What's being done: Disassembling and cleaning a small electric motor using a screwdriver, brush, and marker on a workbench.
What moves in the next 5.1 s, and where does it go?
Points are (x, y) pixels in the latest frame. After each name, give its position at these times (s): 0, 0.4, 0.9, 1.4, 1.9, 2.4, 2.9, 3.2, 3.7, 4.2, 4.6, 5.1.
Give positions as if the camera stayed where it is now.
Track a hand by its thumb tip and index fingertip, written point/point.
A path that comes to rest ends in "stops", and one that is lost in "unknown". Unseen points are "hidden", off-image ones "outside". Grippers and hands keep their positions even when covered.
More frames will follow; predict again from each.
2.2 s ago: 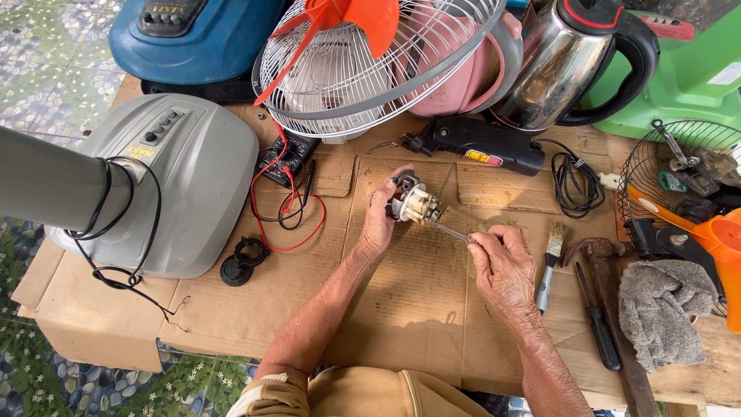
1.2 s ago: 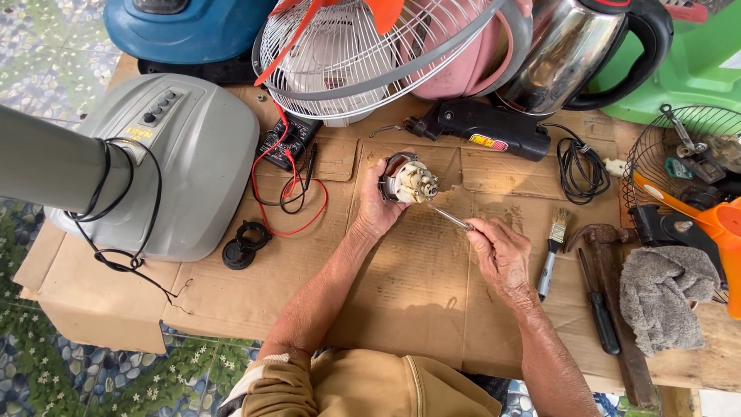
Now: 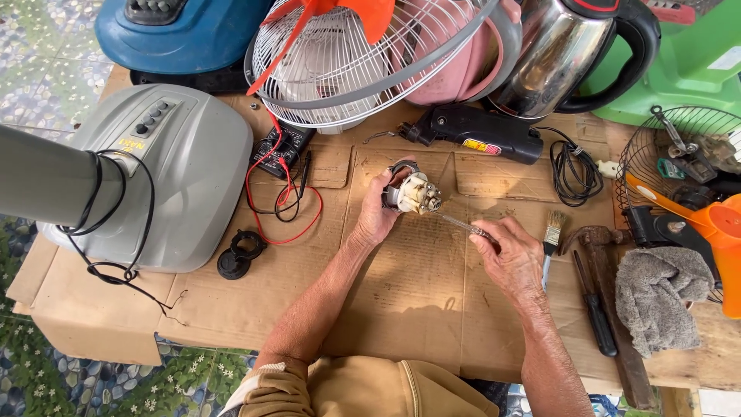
thin metal screwdriver-like tool: (467, 227) (464, 229) (455, 225) (454, 227) (456, 224) (458, 222) (455, 224) (458, 225) (456, 225) (462, 222) (459, 219) (457, 215)
right hand: (474, 234)/(477, 222) (471, 237)/(465, 228) (468, 233)/(460, 235) (465, 233)/(465, 232) (467, 232)/(471, 227) (468, 228)/(471, 222) (464, 234)/(467, 228) (473, 240)/(476, 231) (465, 232)/(473, 224) (467, 232)/(476, 222) (470, 227)/(471, 222) (472, 225)/(470, 222)

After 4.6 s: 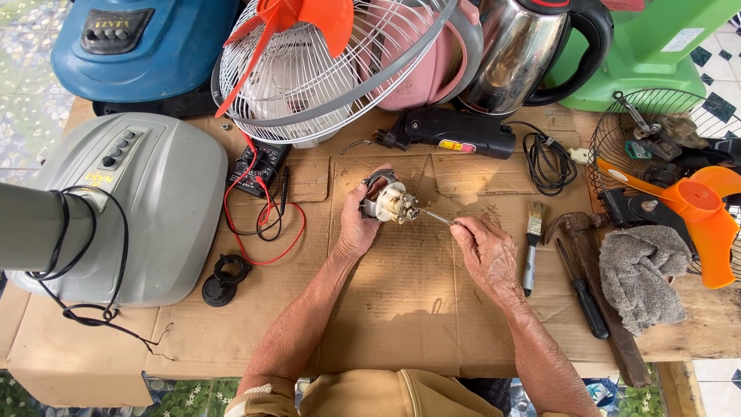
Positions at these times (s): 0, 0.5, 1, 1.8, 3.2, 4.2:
right hand: (455, 227)/(455, 222) (455, 224)/(453, 221) (452, 225)/(452, 223) (454, 228)/(457, 225) (461, 227)/(453, 244) (464, 226)/(457, 221)

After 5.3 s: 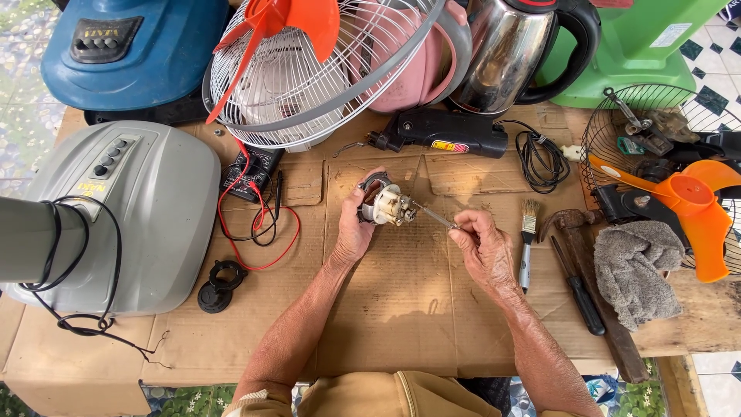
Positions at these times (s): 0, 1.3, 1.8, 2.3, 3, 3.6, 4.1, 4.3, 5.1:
thin metal screwdriver-like tool: (441, 219) (445, 226) (446, 226) (445, 227) (442, 224) (446, 228) (439, 220) (427, 208) (430, 207)
left hand: (361, 191)/(379, 169) (370, 196)/(390, 170) (369, 195)/(389, 170) (373, 197)/(393, 172) (378, 198)/(397, 171) (376, 198)/(394, 172) (375, 195)/(393, 171) (359, 191)/(377, 168) (355, 187)/(372, 161)
right hand: (453, 227)/(457, 214) (449, 231)/(450, 223) (447, 232)/(449, 223) (454, 232)/(451, 223) (455, 234)/(459, 227) (450, 234)/(454, 226) (451, 228)/(454, 220) (442, 214)/(445, 206) (431, 214)/(427, 205)

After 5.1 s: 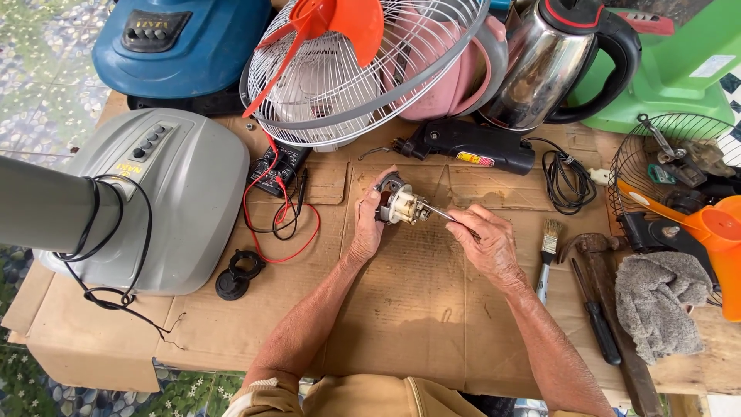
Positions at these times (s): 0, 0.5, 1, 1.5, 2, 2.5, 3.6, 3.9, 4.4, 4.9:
thin metal screwdriver-like tool: (449, 218) (447, 214) (462, 207) (450, 220) (446, 229) (445, 229) (448, 230) (448, 232) (437, 234) (432, 229)
right hand: (450, 224)/(446, 215) (451, 228)/(454, 210) (471, 222)/(467, 208) (456, 229)/(454, 217) (451, 236)/(450, 223) (455, 233)/(453, 226) (453, 239)/(454, 227) (456, 242)/(456, 228) (454, 246)/(453, 240) (459, 243)/(449, 239)

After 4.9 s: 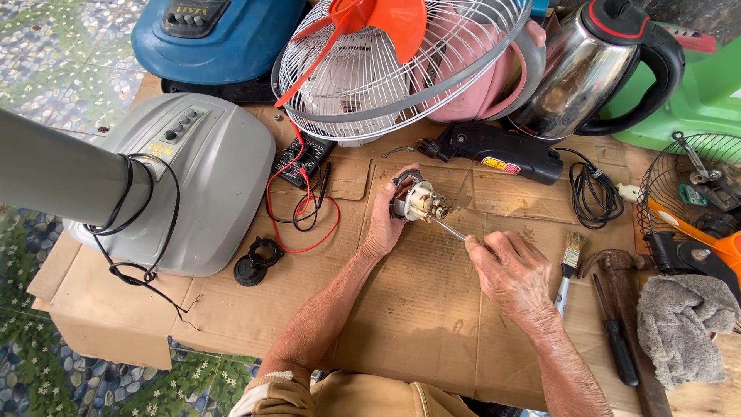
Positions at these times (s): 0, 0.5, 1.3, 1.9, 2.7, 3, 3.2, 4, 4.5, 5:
thin metal screwdriver-like tool: (454, 232) (471, 231) (464, 230) (462, 234) (468, 235) (465, 233) (474, 232) (480, 209) stops
left hand: (391, 184)/(413, 165) (395, 183)/(422, 169) (381, 178)/(419, 168) (390, 184)/(413, 166) (391, 184)/(408, 166) (388, 180)/(406, 168) (378, 179)/(406, 167) (372, 175)/(419, 171) stops
right hand: (480, 248)/(471, 243) (477, 236)/(476, 226) (476, 241)/(476, 235) (480, 237)/(472, 249) (473, 244)/(473, 233) (469, 241)/(471, 232) (474, 238)/(477, 229) (482, 223)/(482, 213) stops

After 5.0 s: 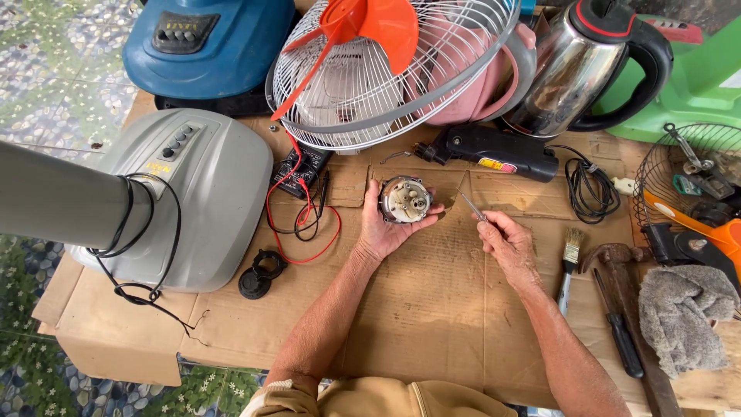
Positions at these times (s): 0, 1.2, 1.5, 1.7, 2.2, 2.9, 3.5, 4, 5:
small electric motor with white plastic gearbox: (405, 200) (415, 203) (416, 204) (421, 200) (432, 198) (431, 192) (417, 198) (419, 202) (427, 207)
left hand: (371, 180)/(418, 176) (381, 180)/(418, 180) (381, 181)/(416, 180) (381, 180)/(420, 173) (387, 184)/(427, 177) (385, 178)/(430, 168) (369, 177)/(419, 163) (375, 179)/(421, 166) (391, 184)/(427, 172)
right hand: (481, 224)/(478, 216) (474, 229)/(470, 220) (473, 230)/(469, 223) (472, 229)/(468, 222) (483, 221)/(477, 215) (490, 223)/(493, 209) (489, 226)/(483, 213) (482, 230)/(485, 219) (492, 228)/(494, 212)

